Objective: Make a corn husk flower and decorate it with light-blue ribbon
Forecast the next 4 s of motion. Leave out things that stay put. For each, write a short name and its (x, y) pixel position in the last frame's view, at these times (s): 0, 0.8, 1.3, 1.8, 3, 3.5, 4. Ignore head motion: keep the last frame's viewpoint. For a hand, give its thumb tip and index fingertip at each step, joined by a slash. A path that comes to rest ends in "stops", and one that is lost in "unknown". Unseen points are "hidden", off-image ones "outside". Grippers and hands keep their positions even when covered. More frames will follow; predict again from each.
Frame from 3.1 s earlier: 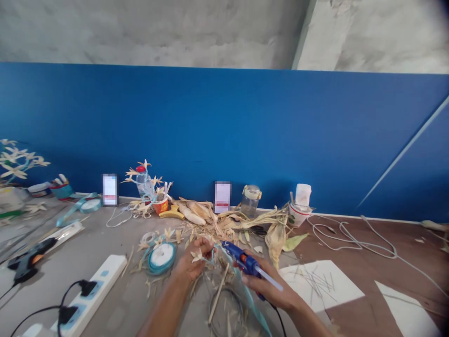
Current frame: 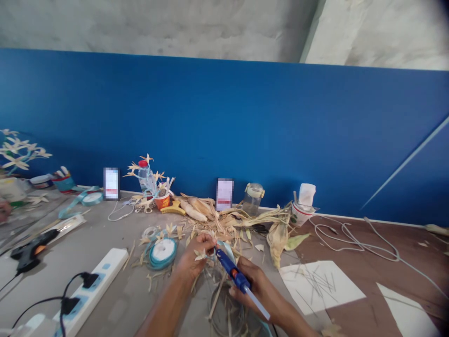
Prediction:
blue hot glue gun: (234, 271) (233, 271) (232, 273) (236, 273) (246, 256) (238, 262) (238, 262)
light-blue ribbon strip: (265, 327) (264, 326) (264, 327) (261, 322) (237, 286) (237, 286) (239, 290)
right hand: (231, 288)/(243, 289) (232, 289)/(241, 288) (232, 290)/(240, 289) (234, 289)/(245, 289) (248, 271)/(251, 263) (230, 243)/(225, 242) (212, 241)/(215, 248)

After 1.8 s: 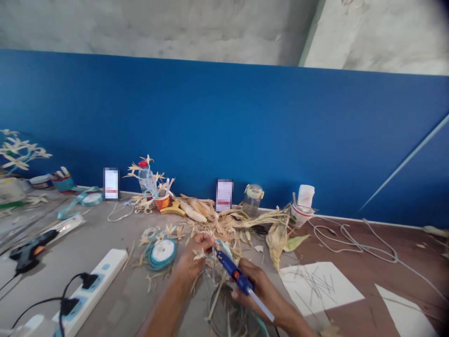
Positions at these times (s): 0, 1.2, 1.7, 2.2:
blue hot glue gun: (235, 273) (246, 257) (237, 263) (237, 263)
light-blue ribbon strip: (260, 322) (236, 287) (237, 287) (239, 291)
right hand: (233, 289)/(244, 289) (247, 272)/(250, 264) (229, 244)/(224, 243) (212, 242)/(214, 249)

